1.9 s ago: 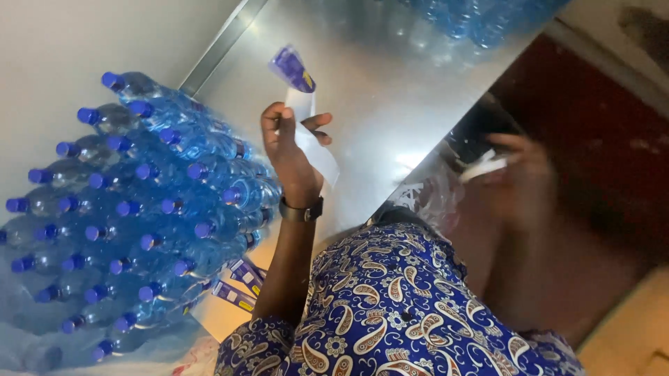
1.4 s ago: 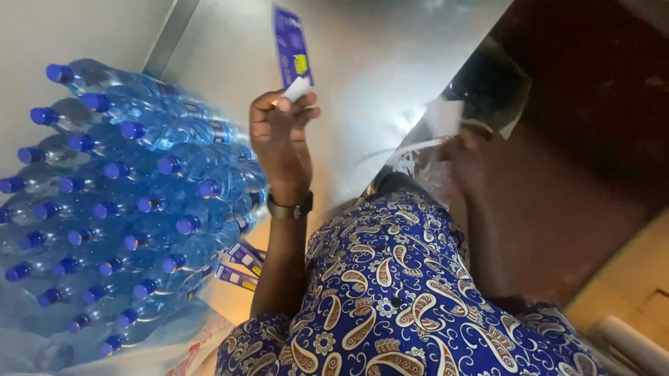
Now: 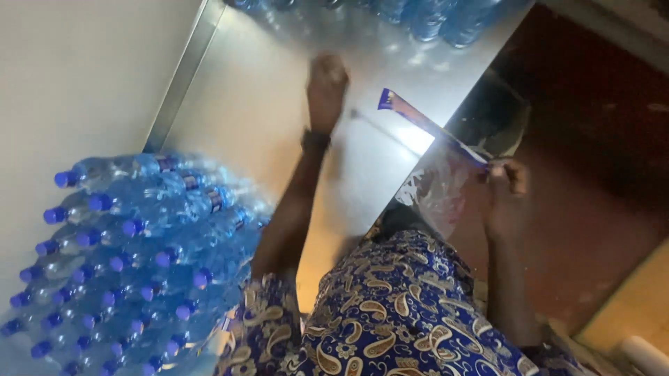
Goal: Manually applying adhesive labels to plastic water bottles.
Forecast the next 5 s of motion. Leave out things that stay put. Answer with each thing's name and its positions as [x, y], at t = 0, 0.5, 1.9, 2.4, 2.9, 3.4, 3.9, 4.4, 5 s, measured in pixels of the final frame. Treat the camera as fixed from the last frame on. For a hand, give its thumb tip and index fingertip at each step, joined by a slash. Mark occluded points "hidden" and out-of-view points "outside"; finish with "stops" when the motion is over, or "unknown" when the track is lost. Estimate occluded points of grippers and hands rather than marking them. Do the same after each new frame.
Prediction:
purple adhesive label: [434, 129] [389, 169] [322, 207] [321, 207] [319, 207] [317, 212] [311, 216] [308, 218] [336, 252]
blue-capped water bottle: hidden hidden [327, 167] [327, 168] [327, 170] [313, 180] [312, 185] [309, 180] [328, 205]
right hand: [494, 169]/[495, 164] [449, 184]/[457, 182] [359, 195]/[361, 206] [359, 194]/[362, 205] [353, 195]/[355, 205] [338, 191]/[336, 196] [330, 184]/[334, 178] [314, 172]/[314, 160] [376, 166]/[307, 184]

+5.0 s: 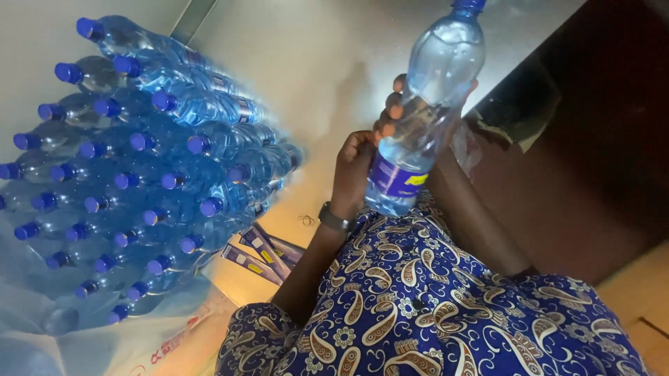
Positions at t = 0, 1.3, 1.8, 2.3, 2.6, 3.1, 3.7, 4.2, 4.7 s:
purple adhesive label: [399, 176] hidden hidden hidden hidden [205, 46] stops
blue-capped water bottle: [426, 108] [281, 113] [162, 23] [167, 39] stops
purple adhesive label: [251, 265] [251, 265] [251, 265] [258, 265] [301, 209] [336, 169] [343, 183] [353, 172] [331, 170]
left hand: [372, 139]/[376, 137] [285, 233]/[272, 229] [274, 247]/[265, 248] [269, 257]/[269, 257] [311, 226]/[306, 223] [348, 182]/[333, 162] [353, 187]/[343, 169] [361, 185]/[343, 181] [302, 167]/[307, 169]
right hand: [472, 85]/[393, 90] [298, 125]/[306, 80] [188, 35]/outside [276, 51]/[275, 55] [306, 212]/[308, 197] [343, 163]/[338, 162] [347, 185]/[348, 178] [361, 182]/[355, 174] [389, 168]/[383, 164]

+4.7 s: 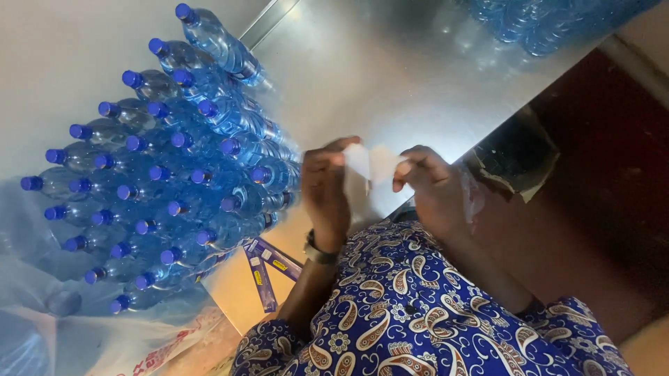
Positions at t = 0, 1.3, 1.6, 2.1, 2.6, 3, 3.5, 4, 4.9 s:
purple adhesive label: [358, 162] [397, 139] [380, 141] [381, 121] [361, 76] [383, 103] [434, 108] [530, 112] [392, 143]
white label backing strip: [389, 165] [400, 204] [459, 164] [406, 173] [467, 222] hidden hidden hidden hidden
blue-capped water bottle: hidden hidden hidden hidden hidden hidden hidden outside [406, 127]
left hand: [333, 154]/[336, 157] [421, 166]/[425, 156] [350, 122]/[352, 116] [330, 107]/[327, 100] [349, 111]/[342, 102] [399, 149]/[389, 125] [468, 162]/[466, 121] outside [411, 151]/[386, 136]
right hand: [409, 168]/[403, 165] [437, 161]/[432, 150] [487, 160]/[479, 152] [427, 192]/[426, 185] [467, 229]/[466, 233] [451, 216]/[463, 217] [478, 146]/[482, 138] [588, 140]/[584, 142] [434, 134]/[434, 133]

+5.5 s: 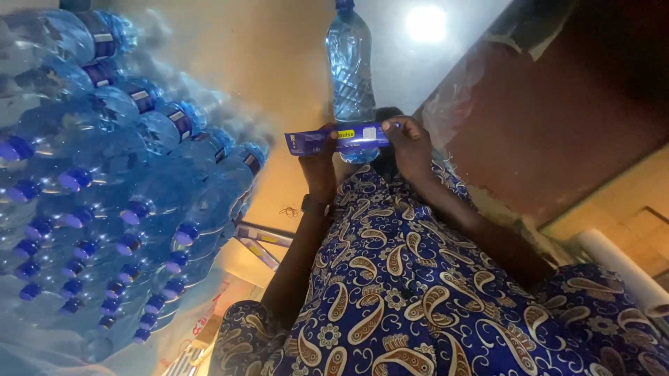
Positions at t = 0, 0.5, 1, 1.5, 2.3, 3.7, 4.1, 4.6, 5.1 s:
purple adhesive label: [340, 138] [340, 137] [340, 136] [335, 138] [320, 138] [336, 218] hidden hidden hidden
blue-capped water bottle: [351, 81] [351, 84] [349, 85] [338, 93] [319, 109] [308, 244] [232, 194] [95, 117] hidden
purple adhesive label: [257, 252] [257, 252] [257, 252] [257, 252] [257, 252] [257, 252] [257, 252] [257, 252] [250, 236]
left hand: [337, 125]/[331, 117] [338, 126]/[330, 116] [335, 126]/[329, 118] [335, 133]/[331, 131] [317, 139]/[315, 132] [342, 217]/[344, 150] [306, 151]/[259, 125] [261, 227]/[268, 222] [257, 234]/[253, 233]
right hand: [385, 123]/[384, 122] [384, 119]/[383, 120] [381, 116]/[381, 115] [373, 112]/[368, 117] [334, 85]/[336, 91] [396, 91]/[316, 93] [272, 172]/[259, 103] [165, 82]/[140, 29] unknown

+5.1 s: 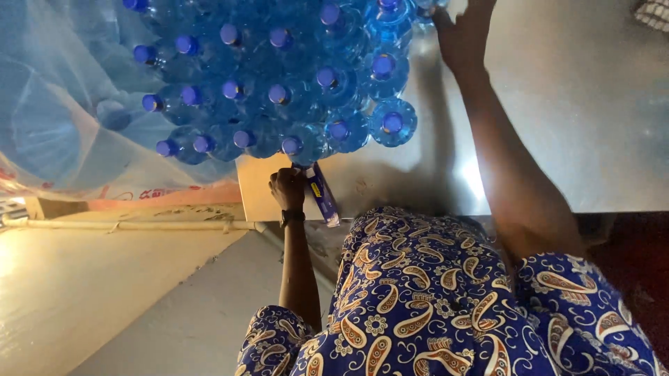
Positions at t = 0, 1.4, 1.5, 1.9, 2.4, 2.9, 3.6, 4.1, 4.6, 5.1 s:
purple adhesive label: [292, 171] [474, 172] [475, 182] [462, 153] [582, 204] [537, 175] [513, 98] [633, 120] [619, 161] [656, 190]
white label backing strip: hidden hidden hidden [510, 179] [532, 196] [558, 215] [643, 283] [542, 248] hidden hidden
left hand: [300, 175]/[297, 172] [478, 190]/[473, 165] [494, 195]/[490, 168] [460, 150]/[455, 145] [531, 187]/[531, 160] [569, 217]/[578, 212] [499, 71]/[497, 69] [549, 121]/[552, 111] [578, 216]/[581, 188] [630, 191]/[668, 158]

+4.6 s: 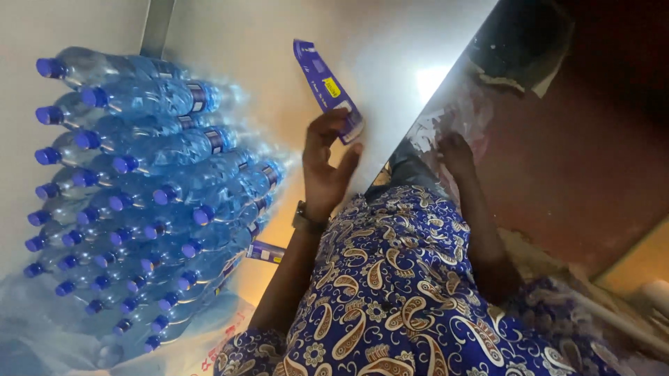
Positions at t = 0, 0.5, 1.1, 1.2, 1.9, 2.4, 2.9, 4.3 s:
purple adhesive label: [328, 89] [438, 26] [459, 97] [439, 102] [334, 151] [337, 160] [337, 160] [329, 161]
blue-capped water bottle: hidden hidden outside outside [347, 115] [346, 115] [347, 116] [343, 124]
left hand: [361, 142]/[343, 122] [419, 53]/[402, 11] outside outside [328, 142]/[326, 140] [333, 152]/[329, 155] [333, 155]/[330, 157] [327, 160]/[331, 163]
right hand: [439, 136]/[445, 127] [489, 75]/[498, 67] [511, 90]/[515, 87] [486, 86]/[491, 80] [374, 138]/[374, 142] [376, 145]/[375, 154] [373, 143]/[374, 152] [323, 106]/[344, 91]

